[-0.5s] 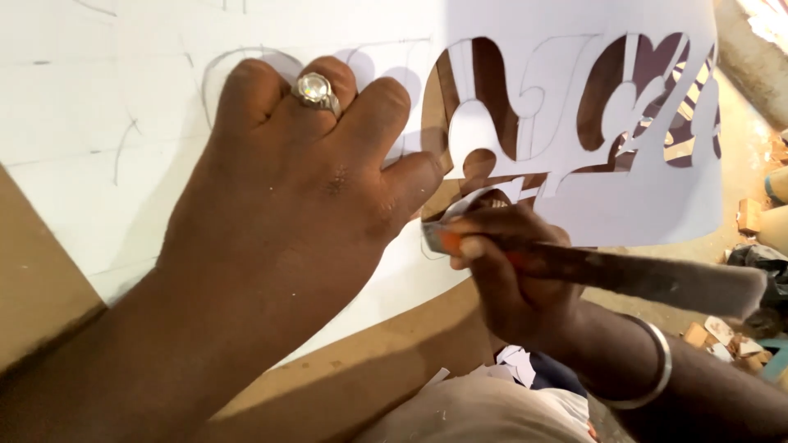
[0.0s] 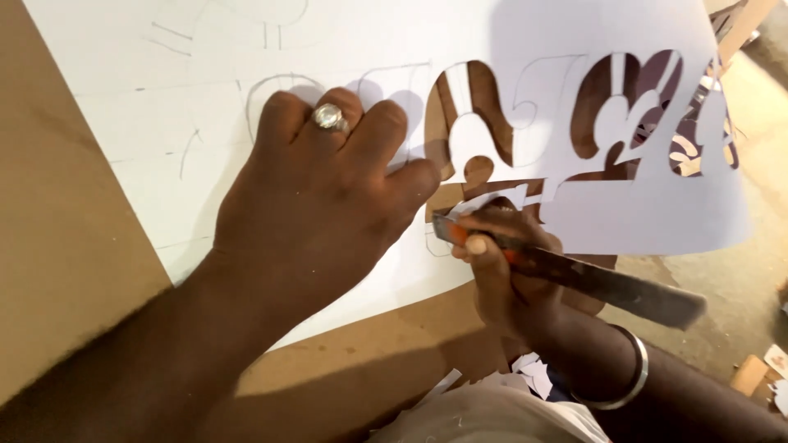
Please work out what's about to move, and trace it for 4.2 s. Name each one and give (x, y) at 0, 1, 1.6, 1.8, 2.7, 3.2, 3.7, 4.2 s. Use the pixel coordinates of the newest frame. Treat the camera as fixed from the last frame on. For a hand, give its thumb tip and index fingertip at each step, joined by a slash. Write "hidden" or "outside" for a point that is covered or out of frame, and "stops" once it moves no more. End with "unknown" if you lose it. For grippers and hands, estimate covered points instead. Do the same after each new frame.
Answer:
metal craft knife with orange grip: (566, 271) (624, 174) (615, 142) (614, 144) (590, 149) (575, 146) (619, 187) (522, 277)
white paper stencil sheet with cut-out letters: (517, 117) (612, 49) (641, 56) (639, 55) (629, 63) (643, 66) (651, 61) (619, 71)
left hand: (391, 177)/(398, 165) (466, 232)/(460, 137) (476, 243)/(471, 146) (470, 242)/(466, 145) (465, 239)/(464, 145) (465, 243)/(465, 148) (436, 229)/(447, 100) (382, 198)/(380, 36)
right hand: (480, 240)/(469, 222) (517, 157)/(504, 157) (518, 145)/(509, 154) (516, 149)/(507, 158) (500, 174)/(494, 173) (500, 184)/(493, 170) (528, 195)/(517, 173) (497, 247)/(467, 235)

